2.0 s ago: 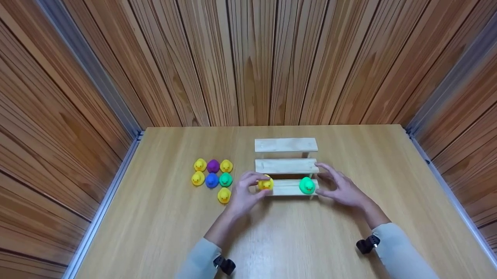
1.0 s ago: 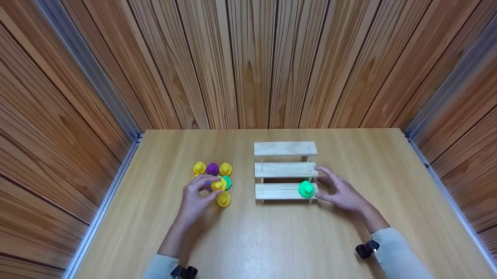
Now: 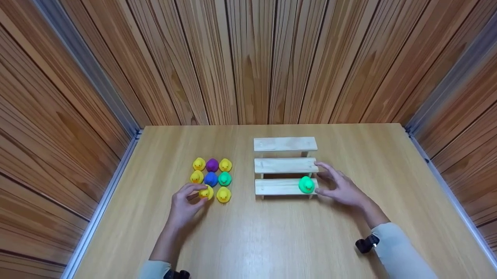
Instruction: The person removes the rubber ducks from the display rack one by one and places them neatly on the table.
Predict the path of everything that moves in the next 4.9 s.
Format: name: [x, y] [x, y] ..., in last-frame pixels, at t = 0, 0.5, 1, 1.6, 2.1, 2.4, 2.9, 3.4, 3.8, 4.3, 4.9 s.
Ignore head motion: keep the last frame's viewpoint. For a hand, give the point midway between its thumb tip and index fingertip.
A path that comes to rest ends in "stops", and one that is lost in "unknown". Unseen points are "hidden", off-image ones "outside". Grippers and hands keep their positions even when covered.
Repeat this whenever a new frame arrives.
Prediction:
left hand: [211, 194] [213, 197] [213, 197] [214, 195] [222, 190] [235, 189] [259, 189] [282, 187] [297, 187] [310, 184] [316, 187]

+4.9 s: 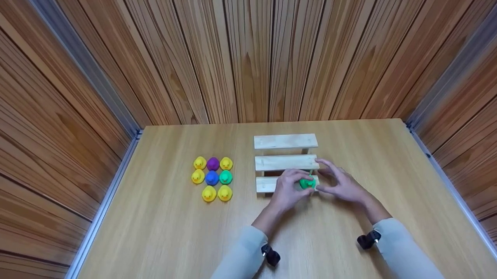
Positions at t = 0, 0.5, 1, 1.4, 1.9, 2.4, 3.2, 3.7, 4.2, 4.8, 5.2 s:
green rubber duck: [308, 183] [308, 183] [308, 183] [309, 182] [298, 184] [281, 185] [243, 178] [219, 181] [197, 181] [194, 190] [195, 194]
left hand: [317, 184] [317, 184] [317, 184] [317, 183] [306, 184] [288, 185] [250, 179] [224, 183] [202, 183] [198, 191] [200, 194]

